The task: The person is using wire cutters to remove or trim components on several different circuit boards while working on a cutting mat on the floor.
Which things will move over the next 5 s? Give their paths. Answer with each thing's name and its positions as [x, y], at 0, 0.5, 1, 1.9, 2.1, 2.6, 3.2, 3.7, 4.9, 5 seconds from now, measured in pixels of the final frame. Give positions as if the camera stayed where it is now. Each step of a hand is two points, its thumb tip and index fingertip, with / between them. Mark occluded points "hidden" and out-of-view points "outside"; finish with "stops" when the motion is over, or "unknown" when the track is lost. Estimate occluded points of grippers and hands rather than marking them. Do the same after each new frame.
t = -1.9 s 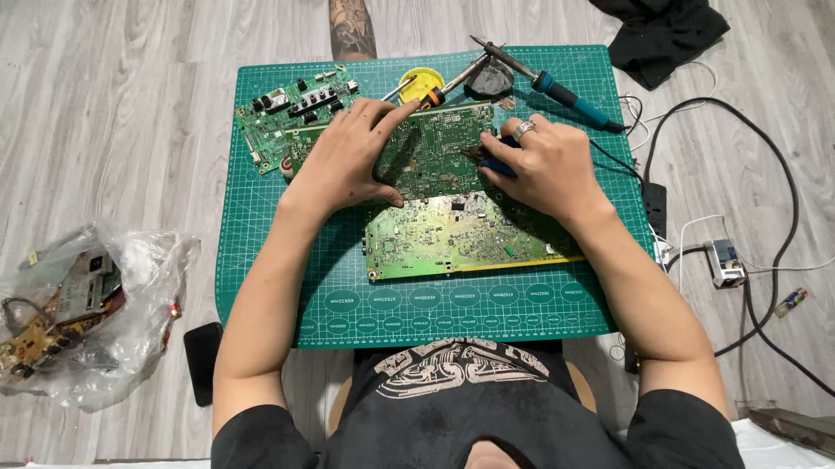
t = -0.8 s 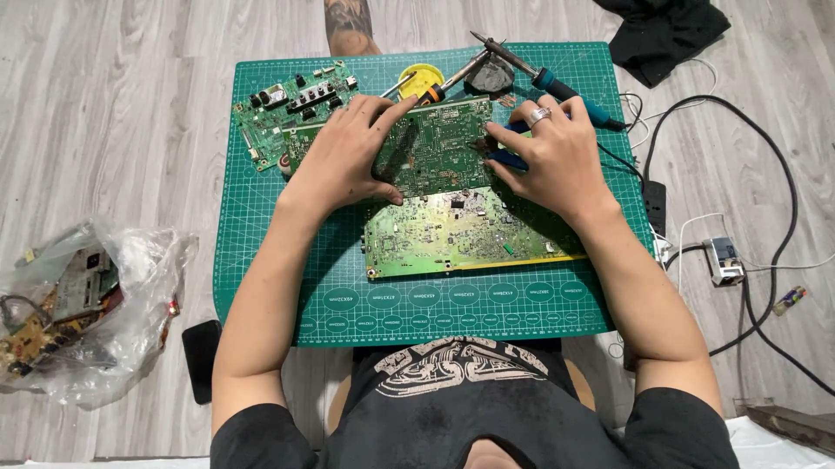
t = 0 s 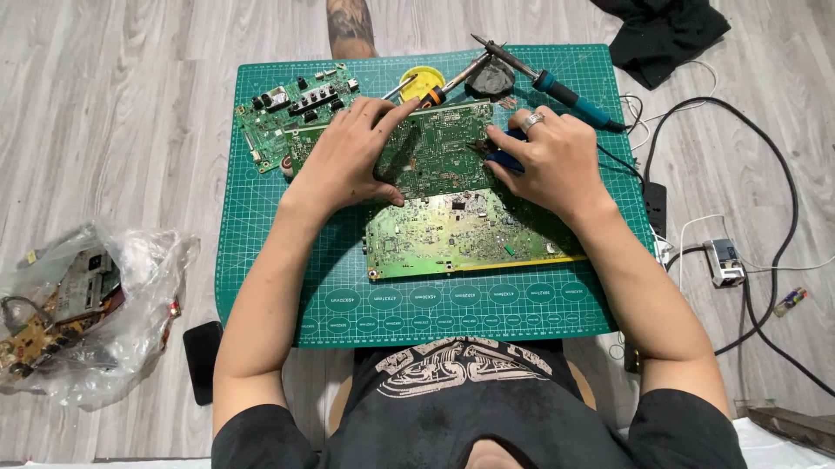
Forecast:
blue-handled wire cutters: [501, 154] [517, 147] [511, 149] [521, 141] [514, 150] [508, 153] [515, 147] [512, 150] [517, 143] [519, 143]
right hand: [494, 156]/[492, 132] [506, 149]/[506, 127] [504, 152]/[502, 126] [506, 151]/[508, 123] [505, 157]/[504, 132] [498, 157]/[506, 137] [498, 158]/[509, 128] stops

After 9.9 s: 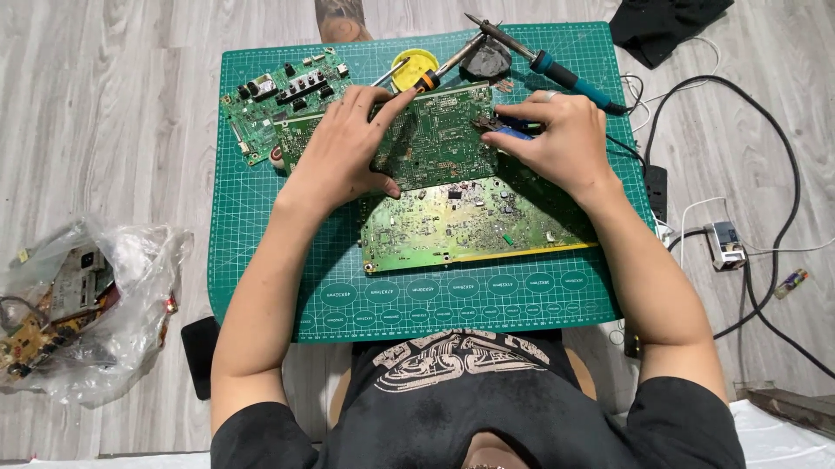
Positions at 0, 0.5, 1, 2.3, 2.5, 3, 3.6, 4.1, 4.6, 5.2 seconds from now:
blue-handled wire cutters: [509, 128] [515, 132] [513, 137] [525, 145] [527, 149] [525, 152] [520, 147] [528, 144] [520, 147] [521, 145]
right hand: [487, 138]/[498, 107] [490, 139]/[502, 108] [497, 145]/[500, 112] [501, 151]/[504, 118] [507, 156]/[505, 125] [508, 159]/[508, 130] [509, 151]/[510, 123] stops

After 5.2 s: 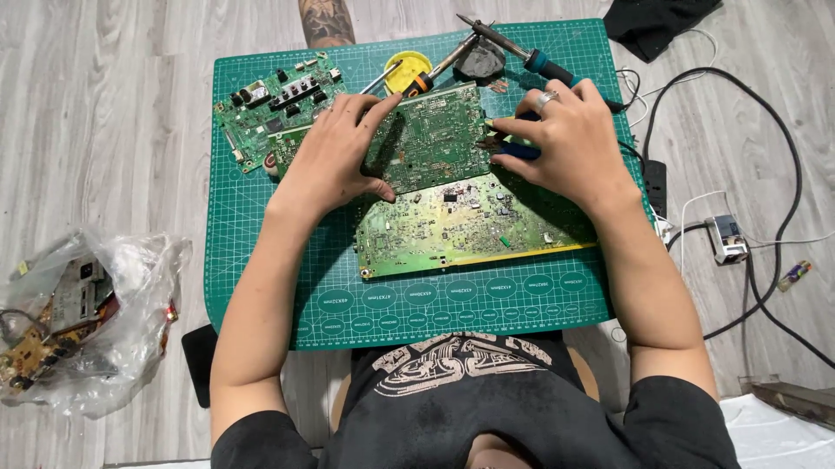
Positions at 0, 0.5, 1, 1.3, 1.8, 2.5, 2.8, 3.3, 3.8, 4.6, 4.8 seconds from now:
right hand: [498, 149]/[498, 119] [498, 148]/[495, 120] [495, 153]/[502, 135] [499, 160]/[497, 126] [501, 156]/[497, 131] [501, 154]/[498, 127] [500, 154]/[501, 130] [498, 156]/[498, 131] [504, 161]/[503, 137] [500, 157]/[500, 129] [499, 158]/[501, 129]

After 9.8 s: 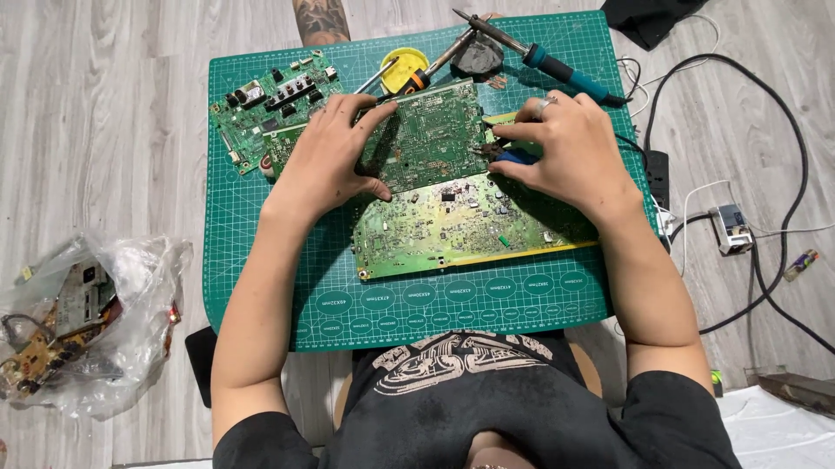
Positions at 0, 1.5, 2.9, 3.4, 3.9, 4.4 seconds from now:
blue-handled wire cutters: [510, 154] [507, 164] [502, 170] [499, 168] [494, 170] [493, 167]
right hand: [499, 162]/[495, 136] [493, 174]/[494, 146] [488, 176]/[493, 145] [488, 175]/[492, 144] [480, 170]/[490, 145] [478, 168]/[489, 142]

